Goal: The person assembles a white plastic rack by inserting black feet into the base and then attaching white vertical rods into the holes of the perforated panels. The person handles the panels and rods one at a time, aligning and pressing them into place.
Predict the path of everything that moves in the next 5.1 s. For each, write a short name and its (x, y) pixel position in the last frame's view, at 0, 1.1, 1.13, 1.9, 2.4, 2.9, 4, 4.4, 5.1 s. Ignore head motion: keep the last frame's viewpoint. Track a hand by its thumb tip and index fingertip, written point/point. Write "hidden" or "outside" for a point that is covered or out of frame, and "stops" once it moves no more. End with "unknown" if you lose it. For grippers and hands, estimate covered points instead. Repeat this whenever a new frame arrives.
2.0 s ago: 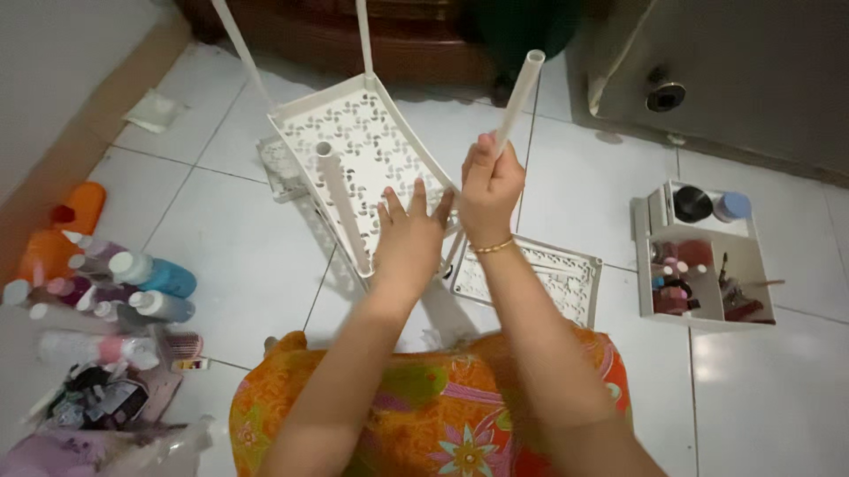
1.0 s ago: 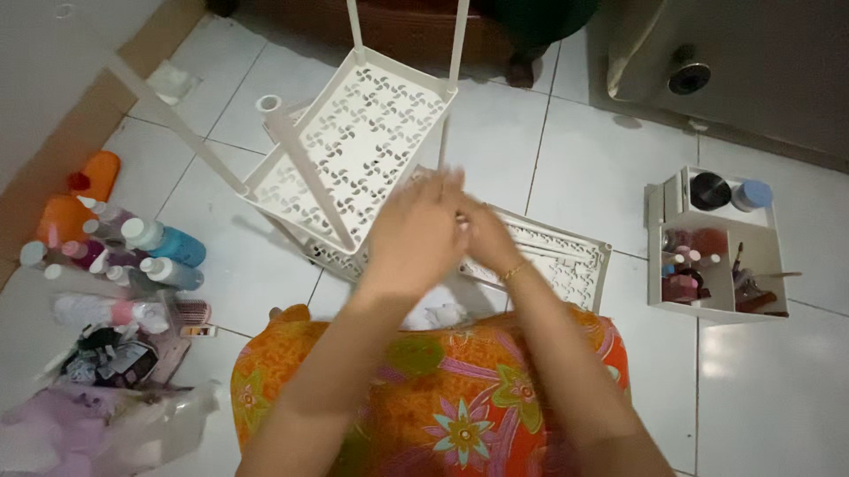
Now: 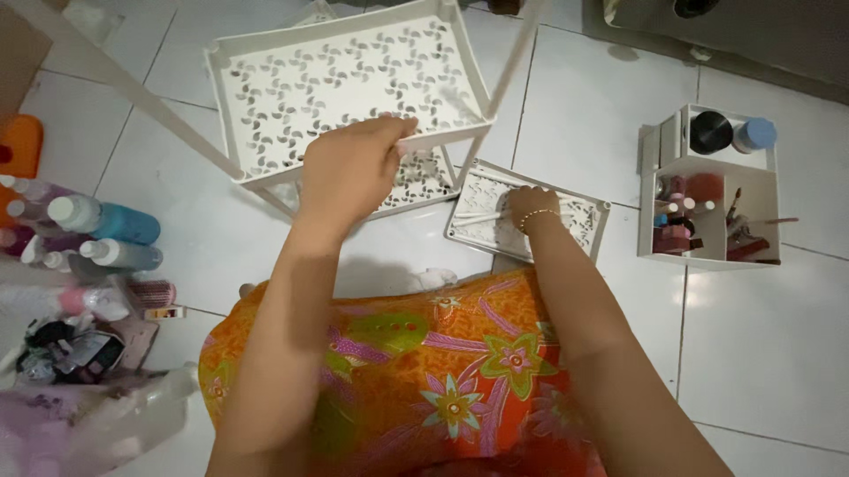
white plastic tiered rack: (348, 113) (372, 131) stops
white perforated tray: (525, 219) (529, 209) (531, 211) (533, 193) (529, 191) (524, 183) (504, 205) (496, 204) (505, 203)
bunch of white rods: (497, 215) (565, 187) (565, 186) (539, 200) (640, 143) (584, 189) (587, 202) stops
left hand: (393, 145)/(410, 124) (452, 222)/(438, 220) (453, 224)/(441, 220) (464, 203)/(461, 204) (468, 201)/(463, 202) (460, 208)/(456, 189) (485, 215)/(504, 201) (516, 230)/(522, 222) (516, 234)/(516, 192)
right hand: (520, 209)/(518, 202) (516, 257)/(531, 190) (515, 257)/(529, 189) (511, 252)/(513, 234) (604, 178)/(605, 173) (573, 214)/(581, 200) (549, 248)/(543, 230) (536, 249)/(531, 242) (532, 220)/(536, 202)

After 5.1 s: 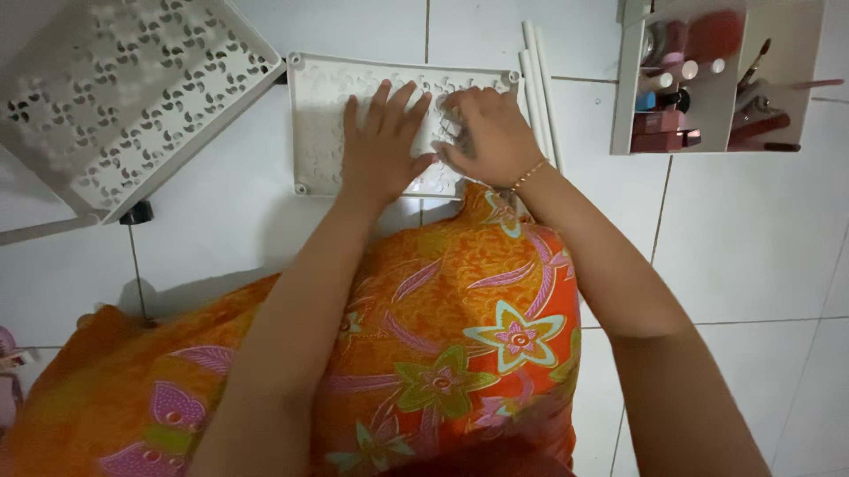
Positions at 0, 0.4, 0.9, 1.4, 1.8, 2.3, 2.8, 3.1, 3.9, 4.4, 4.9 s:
white plastic tiered rack: (119, 99) (119, 99) (119, 99) (119, 99) (119, 99) (119, 99) (119, 99) (107, 139) (39, 360) hidden hidden
white perforated tray: (402, 129) (393, 135) (372, 145) (372, 149) (371, 154) (384, 136) outside hidden hidden hidden hidden
left hand: (434, 161)/(425, 97) (435, 158)/(416, 96) (421, 110)/(421, 79) (402, 125)/(382, 63) (389, 129)/(380, 59) (294, 189)/(288, 191) outside unknown
right hand: (452, 143)/(454, 112) (440, 120)/(452, 114) (518, 83)/(521, 76) (439, 97)/(444, 83) (506, 86)/(508, 69) (489, 90)/(496, 45) outside outside (224, 375)/(202, 365) unknown

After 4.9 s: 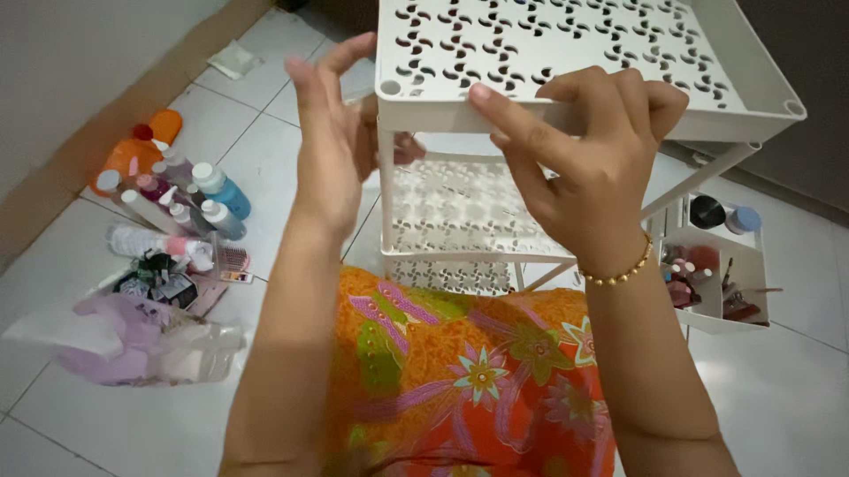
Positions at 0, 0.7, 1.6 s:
white plastic tiered rack: (464, 219) (458, 214) (493, 188)
left hand: (290, 76)/(376, 42) (357, 82)/(402, 35) (386, 84)/(413, 41)
right hand: (505, 128)/(478, 106) (506, 145)/(477, 108) (676, 208)/(806, 172)

